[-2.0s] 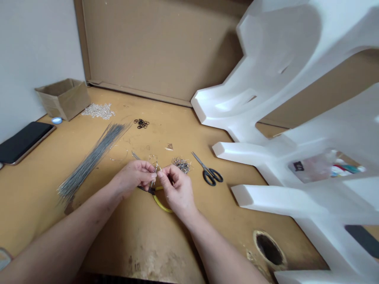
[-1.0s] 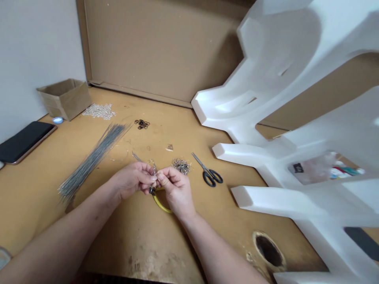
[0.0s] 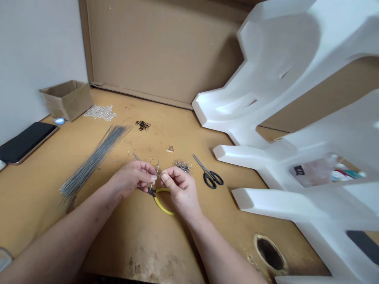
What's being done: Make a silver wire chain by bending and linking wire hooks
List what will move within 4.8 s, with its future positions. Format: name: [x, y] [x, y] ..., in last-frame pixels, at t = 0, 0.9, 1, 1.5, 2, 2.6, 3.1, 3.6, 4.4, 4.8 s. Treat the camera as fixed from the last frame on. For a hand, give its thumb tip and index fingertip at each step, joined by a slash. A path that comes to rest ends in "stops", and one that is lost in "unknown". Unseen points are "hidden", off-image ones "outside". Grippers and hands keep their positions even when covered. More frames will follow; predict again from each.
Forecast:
silver wire chain: [156, 177] [157, 172] [157, 171] [159, 169] [159, 171] [158, 174] [159, 173] [159, 171] [149, 158] [157, 166]
left hand: [158, 178]/[155, 174] [160, 173]/[155, 177] [159, 174]/[154, 176] [159, 171]/[154, 175] [160, 175]/[156, 179] [159, 175]/[156, 180] [159, 175]/[157, 175] [158, 178]/[157, 176] [151, 165]/[150, 167] [157, 171]/[155, 174]

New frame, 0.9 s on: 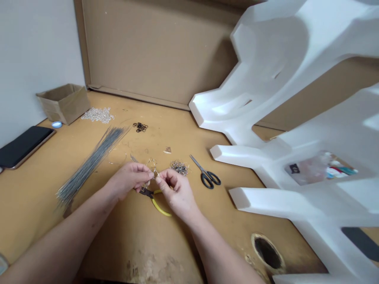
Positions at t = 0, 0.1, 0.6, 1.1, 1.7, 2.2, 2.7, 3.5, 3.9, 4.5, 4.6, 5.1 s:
silver wire chain: [153, 174] [154, 172] [155, 171] [155, 172] [155, 175] [155, 175] [156, 172] [146, 159] [154, 167] [156, 170] [156, 170] [144, 158]
left hand: [156, 174]/[151, 178] [156, 175]/[151, 177] [156, 172]/[151, 176] [157, 176]/[153, 181] [156, 176]/[153, 181] [156, 176]/[153, 177] [155, 179]/[154, 178] [148, 167]/[147, 168] [153, 172]/[152, 175] [156, 177]/[154, 180] [155, 177]/[154, 180] [147, 165]/[145, 167]
right hand: [156, 176]/[160, 183] [156, 176]/[159, 182] [159, 173]/[161, 181] [159, 173]/[162, 181] [158, 175]/[160, 184] [159, 172]/[162, 180] [159, 172]/[163, 181] [160, 173]/[162, 179] [155, 174]/[157, 177] [158, 174]/[158, 179] [158, 175]/[159, 180] [153, 184]/[158, 185]

